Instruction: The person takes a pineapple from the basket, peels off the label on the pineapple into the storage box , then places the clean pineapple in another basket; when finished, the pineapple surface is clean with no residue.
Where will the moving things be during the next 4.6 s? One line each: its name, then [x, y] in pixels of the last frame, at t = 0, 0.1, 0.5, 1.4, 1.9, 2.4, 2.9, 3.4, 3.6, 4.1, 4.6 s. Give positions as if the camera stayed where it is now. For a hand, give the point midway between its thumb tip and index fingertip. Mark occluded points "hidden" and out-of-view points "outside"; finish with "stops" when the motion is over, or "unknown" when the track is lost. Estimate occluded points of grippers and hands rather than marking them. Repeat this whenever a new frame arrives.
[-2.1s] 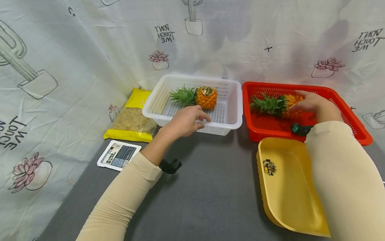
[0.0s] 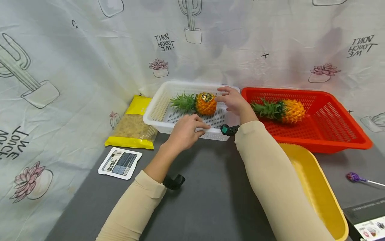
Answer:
small pineapple with green crown: [200, 104] [200, 104] [200, 104] [200, 103] [198, 104] [199, 105] [199, 98] [201, 92] [201, 93] [206, 97] [214, 103]
round black and gold label: [207, 97] [207, 97] [207, 97] [207, 97] [206, 100] [206, 100] [207, 92] [212, 86] [212, 86] [220, 89] [232, 95]
right hand: [215, 94] [214, 94] [212, 98] [209, 102] [209, 103] [208, 103] [209, 96] [213, 91] [214, 91] [220, 94] [233, 100]

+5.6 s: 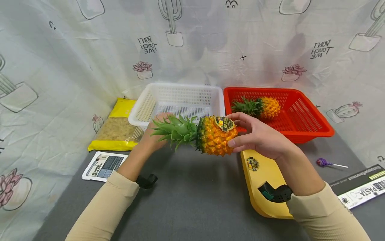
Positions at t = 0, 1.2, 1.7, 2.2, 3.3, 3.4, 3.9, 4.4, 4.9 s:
small pineapple with green crown: [204, 135] [200, 153] [202, 155] [203, 156] stops
round black and gold label: [224, 124] [212, 144] [208, 147] [209, 149] [210, 151] [211, 152] [211, 150] [213, 146] [224, 146]
left hand: [171, 125] [184, 132] [199, 147] [200, 153] [202, 156] stops
right hand: [226, 131] [214, 150] [211, 153] [212, 155] [213, 148] [213, 148] [214, 145] [216, 142] [228, 141]

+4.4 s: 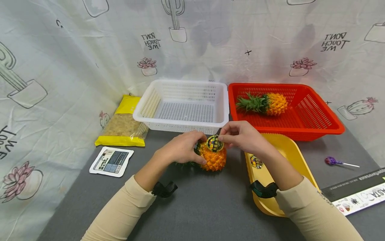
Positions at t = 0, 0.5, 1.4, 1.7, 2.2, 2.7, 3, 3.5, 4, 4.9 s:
round black and gold label: [215, 143] [226, 143] [259, 148] [266, 149] [271, 153] [274, 160] [272, 161] stops
right hand: [218, 139] [230, 139] [261, 142] [269, 144] [274, 149] [275, 155] [273, 157] [275, 157] [269, 152] [240, 139]

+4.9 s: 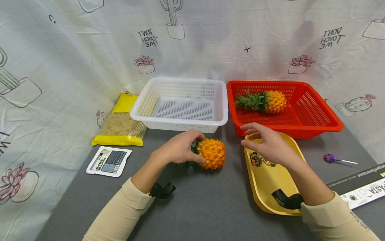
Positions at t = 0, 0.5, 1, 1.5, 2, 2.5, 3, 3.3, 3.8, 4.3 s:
small pineapple with green crown: [205, 153] [204, 153] [204, 152] [203, 152] [201, 154] [200, 154] [200, 153] [202, 155] [214, 149] [231, 145]
right hand: [239, 137] [217, 142] [210, 150] [210, 151] [211, 153] [210, 154] [209, 154] [211, 155] [225, 149] [244, 144]

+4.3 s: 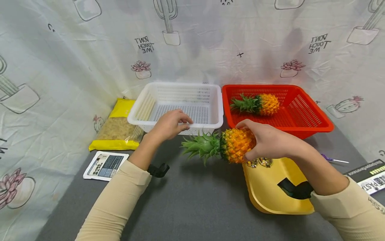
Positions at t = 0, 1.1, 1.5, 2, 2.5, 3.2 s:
small pineapple with green crown: [226, 145] [262, 113] [271, 106] [272, 108] [268, 115] [266, 117]
right hand: [239, 144] [274, 113] [285, 104] [286, 105] [281, 113] [279, 117]

